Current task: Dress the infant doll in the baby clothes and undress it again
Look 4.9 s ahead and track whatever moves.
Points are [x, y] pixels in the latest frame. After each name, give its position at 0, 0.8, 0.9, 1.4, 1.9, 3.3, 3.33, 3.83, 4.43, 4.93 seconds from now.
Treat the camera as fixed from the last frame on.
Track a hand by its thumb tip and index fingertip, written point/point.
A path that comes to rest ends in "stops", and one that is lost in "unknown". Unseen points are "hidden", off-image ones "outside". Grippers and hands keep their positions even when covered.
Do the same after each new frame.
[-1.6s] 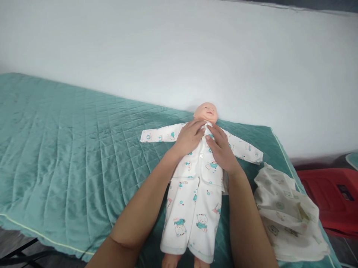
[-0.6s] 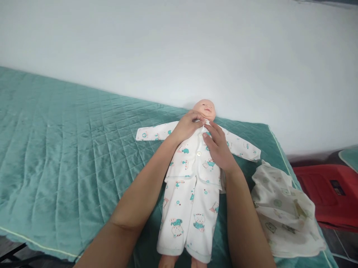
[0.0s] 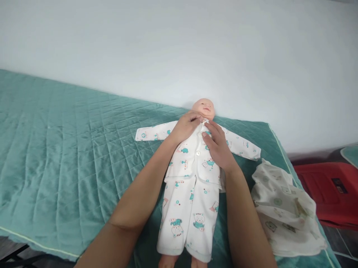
white baby shirt with teal print: [197, 150] [196, 152] [195, 152] [195, 151] [195, 151] [196, 149] [196, 150] [196, 149] [194, 148] [184, 144]
left hand: [202, 117]/[204, 123] [199, 135]/[202, 135] [199, 135]/[203, 134] [199, 133]/[203, 134] [200, 136]/[200, 136] [195, 155]/[199, 155] [195, 155]/[198, 155] [201, 156]/[204, 157] [190, 148]/[193, 141] [179, 138]/[177, 139]
right hand: [203, 132]/[202, 124] [203, 152]/[203, 140] [202, 151]/[202, 139] [202, 151]/[202, 136] [202, 151]/[199, 137] [200, 156]/[205, 141] [199, 156]/[205, 141] [203, 148]/[207, 146] [223, 144]/[227, 142] [220, 149]/[222, 139]

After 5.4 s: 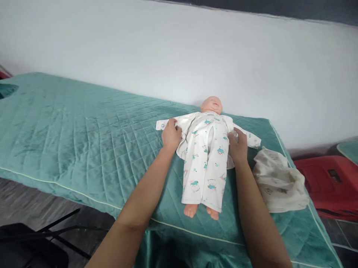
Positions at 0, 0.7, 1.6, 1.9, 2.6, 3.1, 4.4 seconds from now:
left hand: [176, 127]/[177, 122] [184, 126]/[188, 121] [180, 121]/[185, 115] [183, 123]/[185, 115] [182, 126]/[183, 115] [181, 122]/[181, 114] [175, 122]/[179, 114]
right hand: [229, 134]/[232, 129] [230, 136]/[231, 125] [229, 131]/[227, 128] [229, 132]/[226, 118] [230, 132]/[227, 125] [190, 120]/[187, 115] [194, 118]/[192, 114]

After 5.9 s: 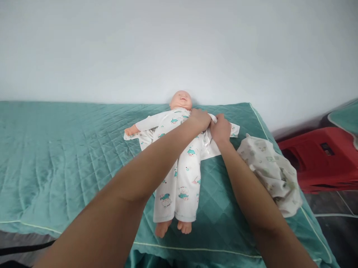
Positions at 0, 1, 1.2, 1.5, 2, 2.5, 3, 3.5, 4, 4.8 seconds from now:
infant doll: [180, 139] [168, 137] [167, 139] [169, 140] [167, 143] [162, 139] stops
white baby pants with teal print: [179, 170] [179, 170] [179, 170] [179, 170] [168, 169] [165, 172] [165, 179] [172, 182] [172, 169] [169, 180]
left hand: [204, 127]/[206, 123] [191, 115]/[197, 111] [190, 116]/[195, 111] [198, 123]/[201, 115] [175, 117]/[174, 112] [169, 123]/[166, 123] [162, 129]/[159, 140] [150, 158]/[150, 158] [151, 147]/[154, 141] [149, 176]/[152, 171]
right hand: [213, 120]/[214, 118] [220, 118]/[221, 118] [218, 119]/[220, 116] [226, 119]/[227, 109] [192, 125]/[191, 116] [165, 138]/[168, 117] [163, 146]/[175, 145] [178, 156]/[193, 158] [175, 160]/[185, 154] [178, 183]/[187, 187]

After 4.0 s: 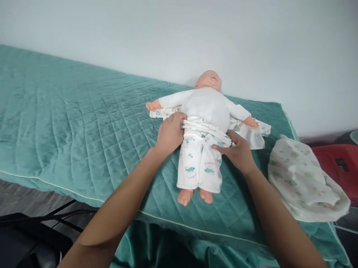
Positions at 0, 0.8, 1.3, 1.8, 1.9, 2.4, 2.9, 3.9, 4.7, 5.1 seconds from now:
white baby pants with teal print: [202, 154] [199, 165] [199, 166] [199, 168] [199, 170] [200, 210] hidden [243, 267] [157, 171] [157, 171]
left hand: [181, 129]/[186, 122] [179, 157]/[184, 153] [183, 201]/[188, 170] [193, 196]/[195, 168] [193, 198]/[195, 172] [180, 246]/[197, 222] unknown
right hand: [211, 145]/[219, 142] [211, 169]/[219, 174] [213, 165]/[216, 162] [201, 205]/[210, 181] [202, 203]/[210, 187] outside/[224, 239] unknown

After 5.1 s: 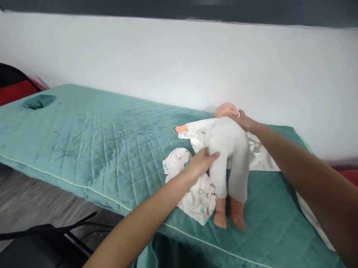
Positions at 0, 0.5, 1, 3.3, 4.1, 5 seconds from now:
infant doll: [228, 138] [202, 128] [145, 120] [152, 123] stops
white baby shirt with teal print: [258, 155] [258, 155] [258, 155] outside outside outside
white baby pants with teal print: [193, 190] [193, 190] [193, 190] outside outside outside
left hand: [222, 152]/[215, 148] [195, 129]/[199, 130] [135, 122]/[140, 131] outside/[164, 262] outside outside
right hand: [228, 113]/[236, 111] [207, 104]/[210, 107] unknown

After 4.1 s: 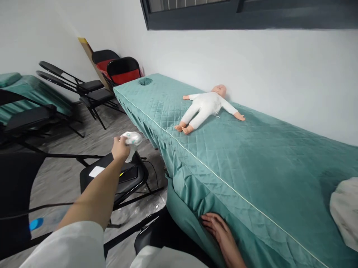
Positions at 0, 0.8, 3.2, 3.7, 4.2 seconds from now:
white baby shirt with teal print: [131, 144] [125, 169] [173, 161] stops
white baby pants with teal print: [133, 138] [134, 163] [160, 158] stops
cream baby shirt with faint print: [346, 212] [346, 212] [272, 152] [267, 148] [283, 151]
left hand: [128, 145]/[127, 140] [133, 174]/[133, 164] [267, 162]/[264, 146] [258, 147]/[257, 149] [272, 122]/[265, 127]
right hand: [213, 216]/[206, 216] [214, 212]/[209, 210] [306, 151]/[297, 149] [270, 164]/[289, 151] [323, 159]/[318, 156]

